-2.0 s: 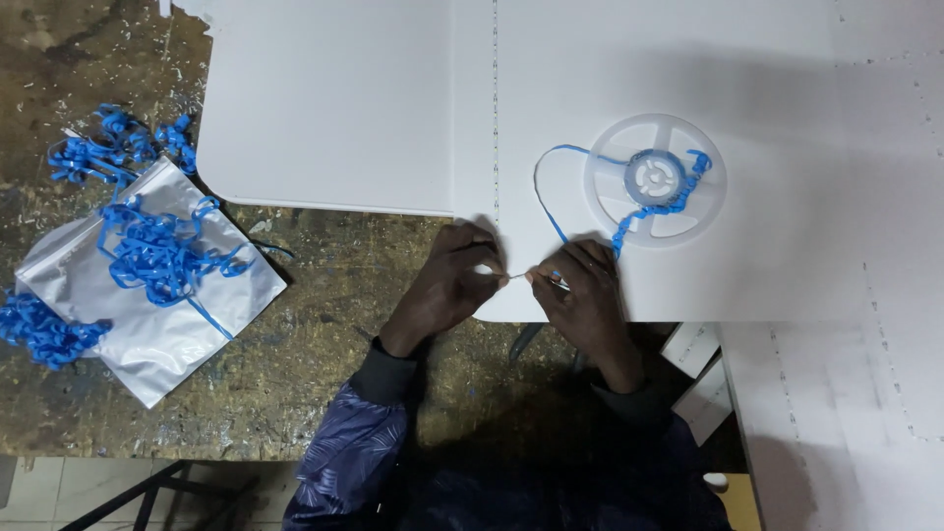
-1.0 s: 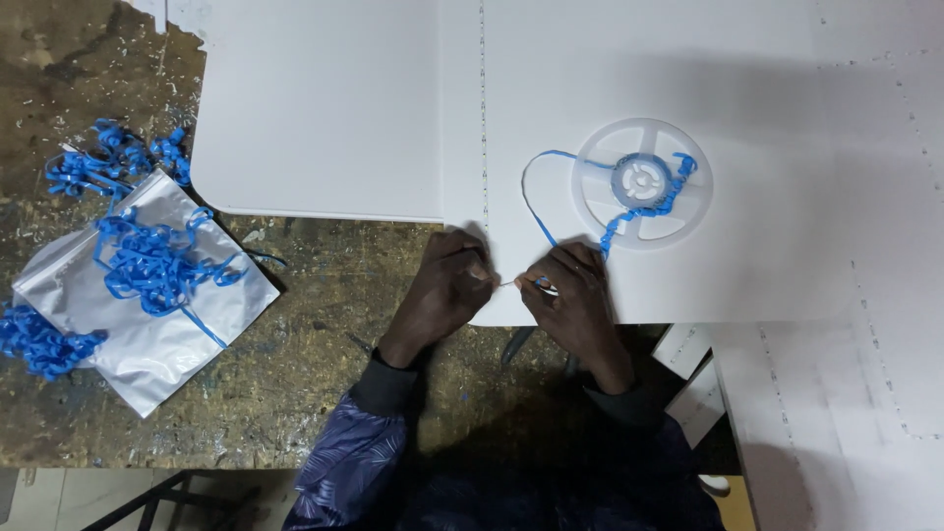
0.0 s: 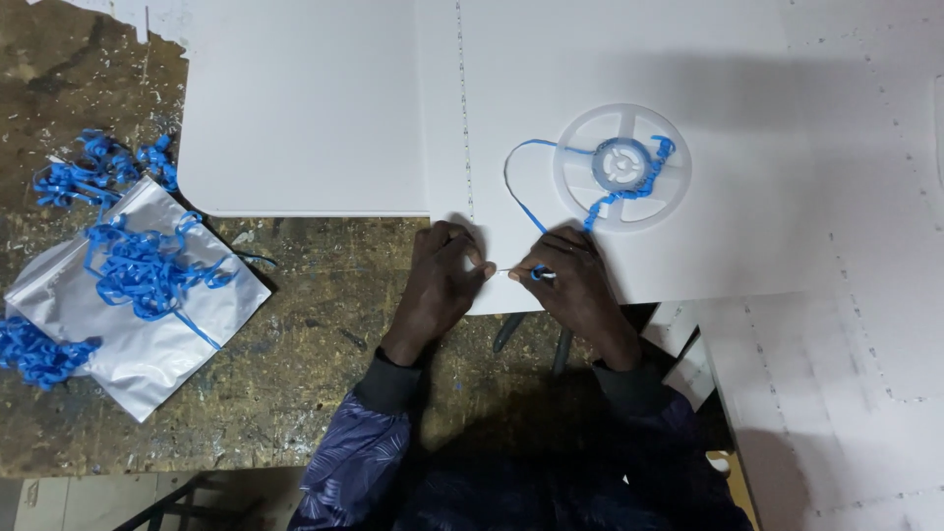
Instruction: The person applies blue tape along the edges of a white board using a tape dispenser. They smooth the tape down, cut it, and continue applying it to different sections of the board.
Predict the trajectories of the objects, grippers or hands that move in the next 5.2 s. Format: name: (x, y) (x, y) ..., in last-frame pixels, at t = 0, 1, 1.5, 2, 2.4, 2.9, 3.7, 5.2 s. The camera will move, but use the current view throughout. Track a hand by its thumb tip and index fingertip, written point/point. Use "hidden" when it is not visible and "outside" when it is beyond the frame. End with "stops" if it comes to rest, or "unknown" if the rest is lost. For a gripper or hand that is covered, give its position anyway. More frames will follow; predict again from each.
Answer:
white board with rounded corners: (612, 103) (615, 85) (568, 106) (556, 106) stops
white strip with blue backing: (512, 192) (526, 268) (495, 251) (506, 252) (509, 252) (510, 251) (505, 251) (572, 279)
left hand: (493, 273)/(476, 269) (517, 316)/(520, 290) (441, 294)/(434, 258) (459, 296)/(442, 243) (466, 296)/(446, 240) (469, 295)/(448, 240) (567, 323)/(548, 257) (527, 293)/(509, 225)
right hand: (516, 275)/(519, 275) (532, 291)/(527, 262) (546, 262)/(547, 259) (567, 254)/(584, 263) (567, 252)/(586, 265) (567, 251)/(587, 267) (568, 250)/(587, 266) (622, 282)/(621, 278)

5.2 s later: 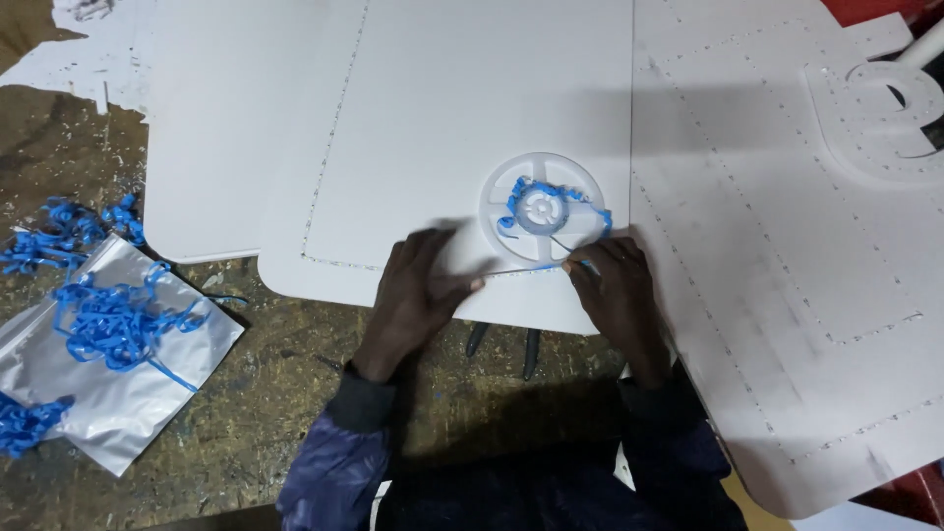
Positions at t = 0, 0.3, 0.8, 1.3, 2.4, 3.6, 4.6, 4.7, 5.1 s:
clear plastic tape reel: (541, 209) (548, 214) (510, 223) (470, 191) (391, 145) (447, 167) (448, 182) (450, 181) (463, 185)
white strip with blue backing: (524, 270) (539, 270) (538, 277) (532, 218) (527, 208) (496, 269) (500, 262) stops
curly blue backing ribbon: (549, 190) (549, 190) (549, 190) (549, 190) (439, 204) (465, 175) (472, 183) (475, 182) (483, 184)
left hand: (483, 286)/(459, 228) (563, 222)/(557, 140) (522, 175)/(506, 133) (458, 165)/(442, 127) (389, 170)/(357, 158) (441, 178)/(372, 123) (437, 183)/(400, 153) (435, 184)/(399, 158) (467, 191)/(412, 154)
right hand: (570, 268)/(569, 264) (562, 270)/(564, 267) (555, 268)/(558, 263) (557, 238)/(551, 216) (549, 222)/(585, 169) (495, 236)/(510, 216) (522, 231)/(527, 232) (512, 239)/(514, 235) (513, 226)/(524, 202)

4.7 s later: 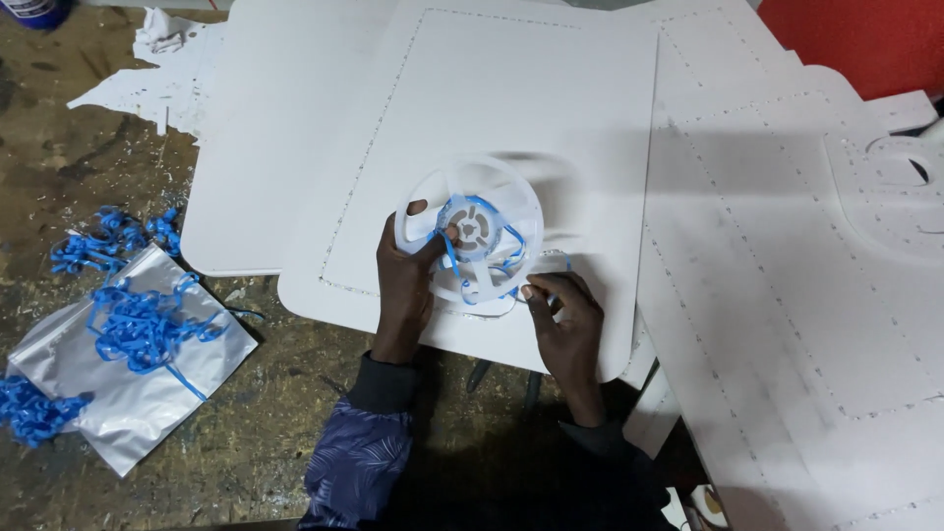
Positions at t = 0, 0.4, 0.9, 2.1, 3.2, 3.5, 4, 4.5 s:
clear plastic tape reel: (469, 227) (480, 234) (477, 243) (407, 216) (417, 225) (323, 181) (442, 189) (451, 198)
white strip with blue backing: (512, 308) (512, 309) (508, 311) (488, 291) (493, 295) (463, 267) (477, 300) (471, 268)
curly blue backing ribbon: (494, 226) (504, 227) (515, 247) (554, 245) (473, 240) (686, 285) (623, 220) (596, 235)
blue backing ribbon: hidden hidden hidden hidden hidden (400, 246) (455, 255) (462, 260)
left hand: (455, 229)/(423, 201) (483, 239)/(436, 200) (477, 246)/(434, 206) (389, 216)/(338, 175) (410, 218)/(366, 171) (317, 177)/(268, 167) (472, 234)/(381, 178) (480, 263)/(395, 194)
right hand: (524, 287)/(526, 284) (526, 274)/(538, 253) (556, 272)/(558, 274) (658, 276)/(662, 275) (517, 273)/(505, 280) (730, 286)/(724, 288) (568, 258)/(580, 228) (469, 279)/(463, 251)

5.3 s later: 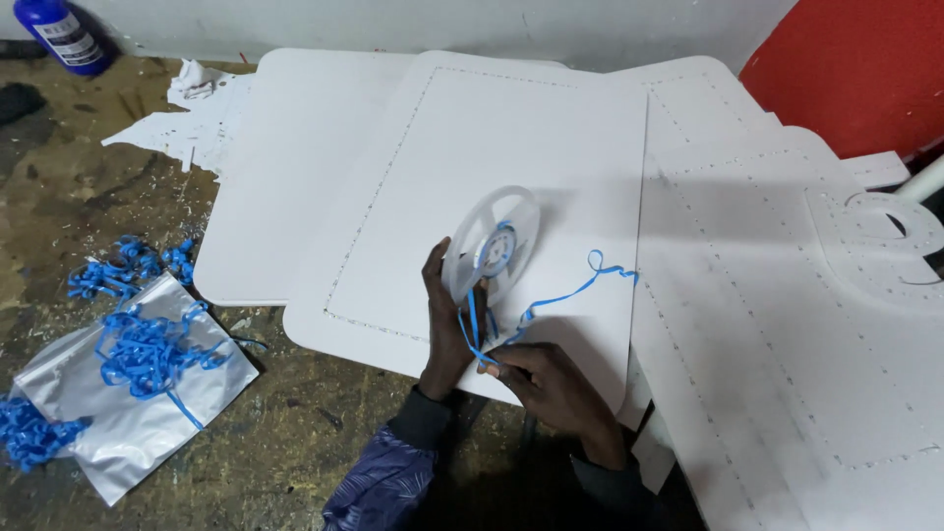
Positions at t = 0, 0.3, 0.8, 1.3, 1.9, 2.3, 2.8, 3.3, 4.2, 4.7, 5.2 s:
clear plastic tape reel: (493, 248) (423, 230) (386, 240) (410, 229) (373, 226) (396, 250) (447, 268) stops
white strip with blue backing: (491, 324) (488, 298) (482, 293) (474, 291) (491, 255) (507, 277) (497, 276) (507, 287) (496, 304) (498, 303) (494, 288)
curly blue backing ribbon: (593, 271) (593, 271) (594, 269) (785, 256) (772, 284) stops
blue backing ribbon: (475, 336) (530, 341) (502, 284) (502, 284) (491, 290) (600, 291) (654, 298) (644, 296) (689, 281) stops
left hand: (479, 284)/(443, 242) (419, 256)/(359, 222) (386, 265)/(328, 245) (409, 252)/(362, 231) (368, 248)/(313, 232) (398, 266)/(327, 236) (548, 324)/(554, 319) (518, 331)/(557, 311) (512, 291)/(515, 267) (491, 328)/(493, 266) (448, 348)/(439, 324)
right hand: (486, 367)/(489, 379) (564, 357)/(550, 352) (569, 315)/(578, 282) (755, 313)/(823, 278) (512, 299)/(506, 284) (681, 286)/(687, 277) (762, 289)/(757, 316) (547, 337)/(547, 298) (848, 330)/(937, 345) (532, 318)/(526, 315) (463, 344)/(452, 335)

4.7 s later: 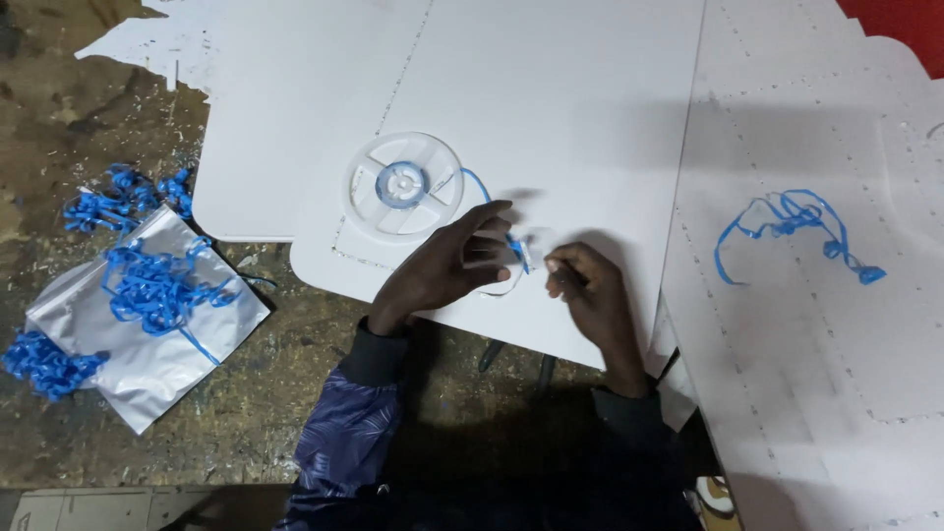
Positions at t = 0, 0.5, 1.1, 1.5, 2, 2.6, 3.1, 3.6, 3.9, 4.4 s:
white strip with blue backing: (516, 248) (512, 231) (539, 244) (553, 265) (557, 245) (563, 302) (573, 316) stops
left hand: (508, 275)/(511, 206) (460, 295)/(451, 269) (483, 300)/(481, 295) (481, 299)/(482, 297) (446, 302)/(470, 290) (456, 308)/(476, 292) (485, 315)/(484, 290) (499, 335)/(497, 290) (495, 337)/(489, 287) (489, 335)/(474, 284)
right hand: (551, 264)/(545, 260) (477, 291)/(465, 281) (584, 247)/(588, 225) (690, 248)/(674, 229) (504, 304)/(496, 289) (578, 307)/(585, 301) (591, 329)/(601, 330) (592, 328)/(601, 328) (594, 323)/(604, 330) (602, 322)/(609, 326)

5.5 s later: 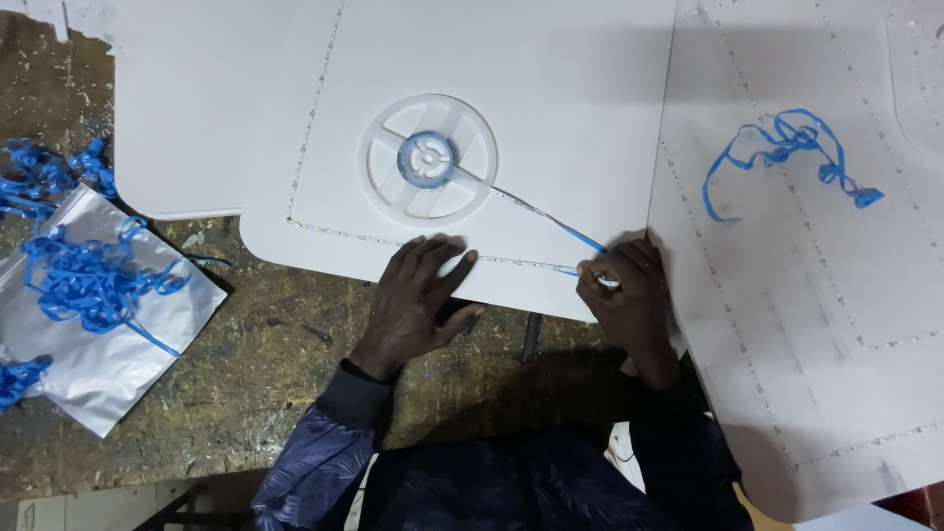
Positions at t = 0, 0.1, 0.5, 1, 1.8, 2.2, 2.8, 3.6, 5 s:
clear plastic tape reel: (428, 159) (428, 159) (428, 159) (428, 159) (428, 159) (428, 159) (428, 159) (409, 204) (330, 112)
white board with rounded corners: (469, 106) (469, 106) (469, 106) (469, 106) (469, 106) (469, 106) (399, 120) (426, 101) (426, 101)
white strip with blue backing: (561, 267) (560, 267) (564, 269) (568, 267) (567, 272) (596, 268) (562, 266) (493, 300) (563, 224)
left hand: (485, 311)/(482, 254) (490, 309)/(485, 253) (526, 309)/(531, 261) (521, 311)/(527, 257) (524, 314)/(545, 269) (497, 321)/(523, 280) (414, 286)/(405, 254) (450, 215)/(411, 141) (343, 128)/(298, 105)
right hand: (582, 264)/(589, 276) (580, 264)/(587, 275) (582, 262)/(588, 276) (593, 265)/(597, 277) (582, 272)/(590, 274) (624, 249)/(623, 250) (575, 222)/(579, 195) (472, 227)/(472, 204) (610, 206)/(618, 153)

